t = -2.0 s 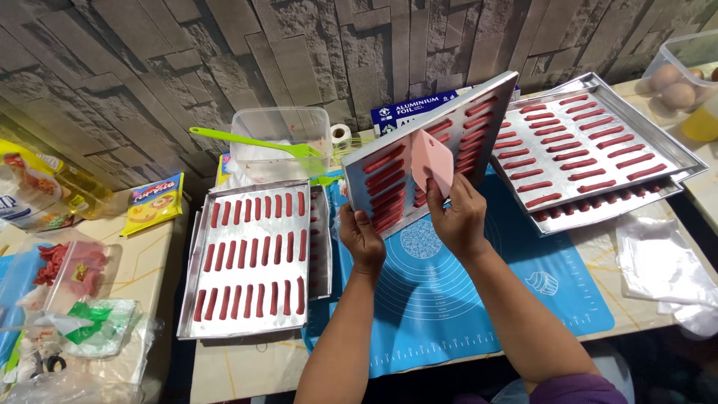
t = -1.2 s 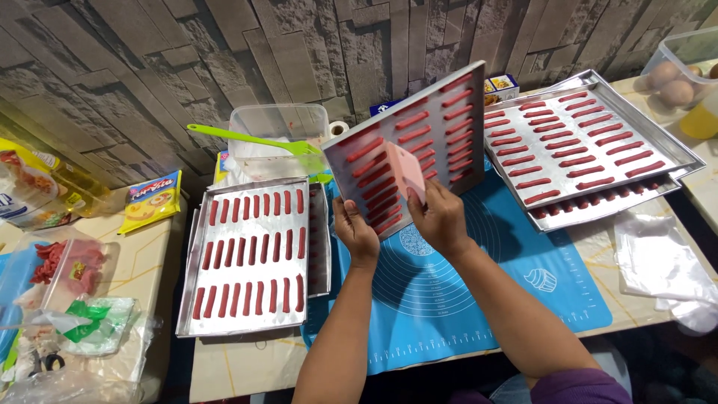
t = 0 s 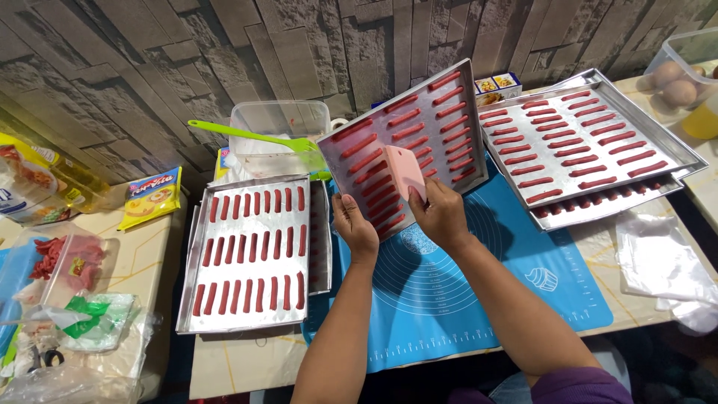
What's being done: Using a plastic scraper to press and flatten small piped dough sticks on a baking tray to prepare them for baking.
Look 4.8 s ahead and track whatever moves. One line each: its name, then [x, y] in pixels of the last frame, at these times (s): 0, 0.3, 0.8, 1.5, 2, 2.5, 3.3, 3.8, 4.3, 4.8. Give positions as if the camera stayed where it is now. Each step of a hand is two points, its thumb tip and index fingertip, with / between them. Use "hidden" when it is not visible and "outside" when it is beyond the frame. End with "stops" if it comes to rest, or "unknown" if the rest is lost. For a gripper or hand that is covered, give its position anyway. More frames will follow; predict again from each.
metal baking tray with red dough sticks: [407, 148] [408, 149] [396, 150] stops
pink curved plastic scraper: [405, 174] [404, 175] [397, 185] [395, 189] [398, 191] [420, 174] [406, 181] [403, 194] [396, 193] [396, 193]
red dough stick: [366, 160] [366, 161] [353, 158] stops
left hand: [340, 192]/[361, 194] [341, 193]/[361, 194] [330, 188]/[351, 193] stops
right hand: [405, 189]/[412, 183] [402, 190]/[410, 185] [398, 197]/[406, 197] [394, 205]/[403, 203] [396, 202]/[407, 199] [415, 188]/[436, 147] [415, 186]/[401, 172] [407, 195]/[421, 206] [396, 200]/[409, 202] [393, 201]/[405, 201]

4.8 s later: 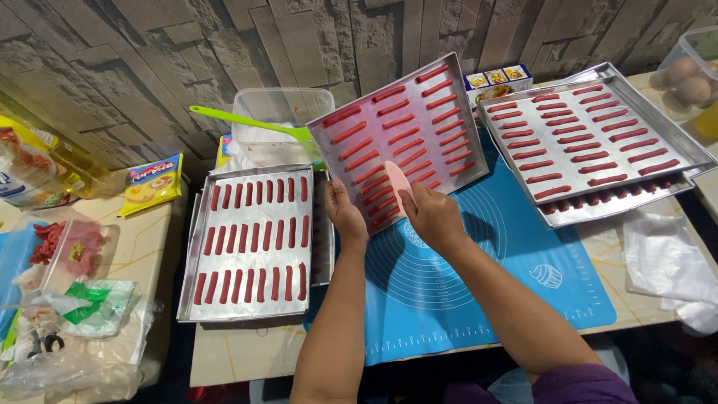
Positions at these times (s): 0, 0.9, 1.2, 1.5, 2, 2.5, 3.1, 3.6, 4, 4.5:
metal baking tray with red dough sticks: [399, 139] [408, 137] [405, 137] [409, 137] [411, 136] [411, 138] [419, 137] [416, 138] [407, 137] [405, 141]
pink curved plastic scraper: [401, 186] [373, 204] [374, 202] [378, 199] [378, 198] [403, 165] [385, 183] [372, 174] [355, 159] [368, 128]
red dough stick: [357, 146] [362, 145] [361, 145] [364, 144] [365, 143] [364, 146] [378, 144] hidden hidden hidden
left hand: [332, 177]/[354, 181] [337, 176]/[354, 181] [338, 177]/[354, 181] [337, 179]/[353, 180] [339, 177]/[357, 182] [338, 178]/[355, 180] [346, 183]/[363, 186] [348, 183]/[367, 186] [344, 183]/[360, 188] [338, 183]/[358, 186]
right hand: [398, 194]/[409, 195] [376, 218]/[387, 217] [375, 218]/[386, 214] [379, 213]/[393, 208] [381, 212]/[393, 208] [402, 184]/[408, 197] [386, 201]/[395, 189] [373, 197]/[380, 185] [360, 181]/[367, 168] [379, 143]/[378, 131]

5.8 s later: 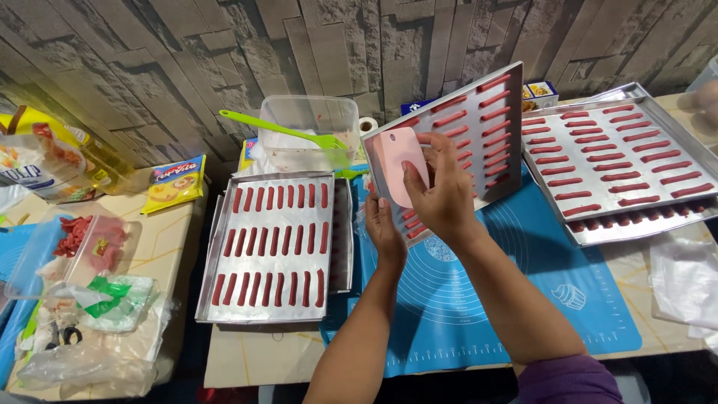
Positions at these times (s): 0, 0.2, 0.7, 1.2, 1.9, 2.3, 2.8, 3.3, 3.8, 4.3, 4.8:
metal baking tray with red dough sticks: [451, 151] [448, 152] [448, 153] [432, 155] [428, 157] [426, 160] [428, 160] [426, 165] [423, 163] stops
pink curved plastic scraper: [404, 165] [402, 166] [399, 164] [445, 164] [493, 268] stops
red dough stick: hidden hidden hidden [443, 242] [443, 242] [443, 243] [443, 245] [379, 179] [373, 175] stops
left hand: [379, 200]/[395, 200] [379, 200]/[395, 199] [379, 198]/[395, 205] [368, 190]/[384, 197] [356, 187]/[373, 191] [355, 188]/[374, 193] [357, 188]/[375, 191] [362, 197]/[378, 197] [361, 199]/[377, 199] stops
right hand: [401, 165]/[417, 133] [401, 164]/[415, 137] [402, 163]/[416, 140] [451, 157]/[461, 138] [462, 248]/[445, 233] [455, 242]/[445, 234] [454, 243]/[447, 237] [379, 172]/[378, 163] [381, 158]/[379, 157] [385, 159]/[378, 155] [387, 163]/[378, 159]

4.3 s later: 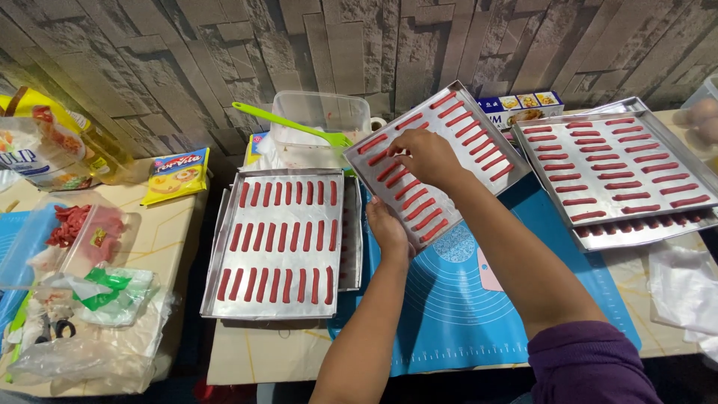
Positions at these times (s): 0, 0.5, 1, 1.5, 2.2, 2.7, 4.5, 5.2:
metal baking tray with red dough sticks: [438, 163] [437, 165] [437, 166] [437, 166] [428, 153] [443, 136] [615, 159] [615, 159]
red dough stick: [388, 172] [388, 174] [386, 175] [386, 172] [382, 160] [394, 150] [613, 194] [613, 194]
left hand: [373, 197]/[389, 196] [371, 199]/[387, 194] [371, 201]/[387, 196] [370, 199]/[386, 194] [368, 189]/[385, 187] [378, 183]/[395, 175] [394, 191]/[401, 181] [389, 190]/[394, 182]
right hand: [398, 159]/[391, 155] [398, 163]/[389, 159] [381, 173]/[378, 170] [386, 170]/[378, 162] [450, 158]/[450, 153] [518, 161]/[527, 155] [677, 122]/[670, 125] [450, 187]/[443, 182]

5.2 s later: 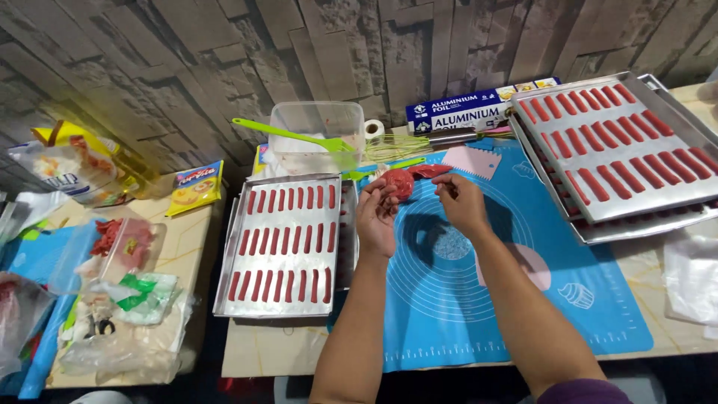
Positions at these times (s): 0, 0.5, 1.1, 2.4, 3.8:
metal baking tray with red dough sticks: [283, 244] [283, 244] [283, 244] [399, 183] [430, 196]
left hand: [377, 193]/[382, 185] [318, 227]/[322, 219] [236, 230]/[232, 232] [334, 181]/[334, 175] [363, 188]/[367, 179]
right hand: [441, 187]/[434, 182] [443, 195]/[436, 191] [442, 195]/[434, 192] [511, 150]/[479, 153] [506, 293]/[518, 244]

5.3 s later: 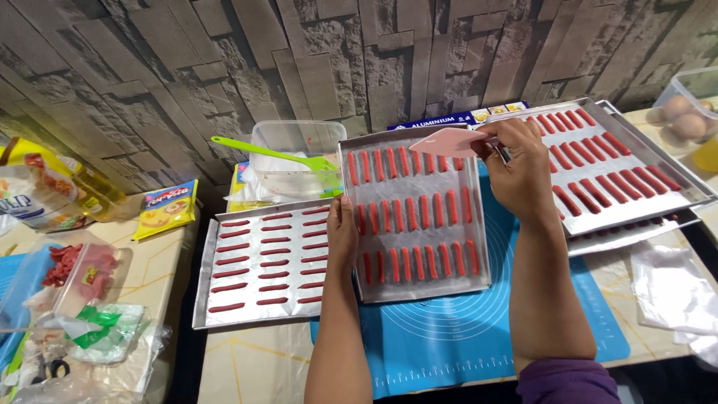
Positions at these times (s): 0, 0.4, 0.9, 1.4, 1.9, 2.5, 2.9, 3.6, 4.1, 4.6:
pink curved plastic scraper: [449, 143] [455, 151] [453, 156] [449, 156] [428, 164] [433, 193] [443, 186] [442, 188] [422, 200] [455, 183]
right hand: [477, 141]/[472, 138] [473, 142]/[473, 145] [465, 147]/[472, 145] [461, 147]/[466, 145] [441, 159]/[443, 158] [456, 190]/[440, 188] [470, 184]/[452, 184] [470, 182]/[454, 185] [446, 193]/[430, 195] [452, 190]/[445, 188]

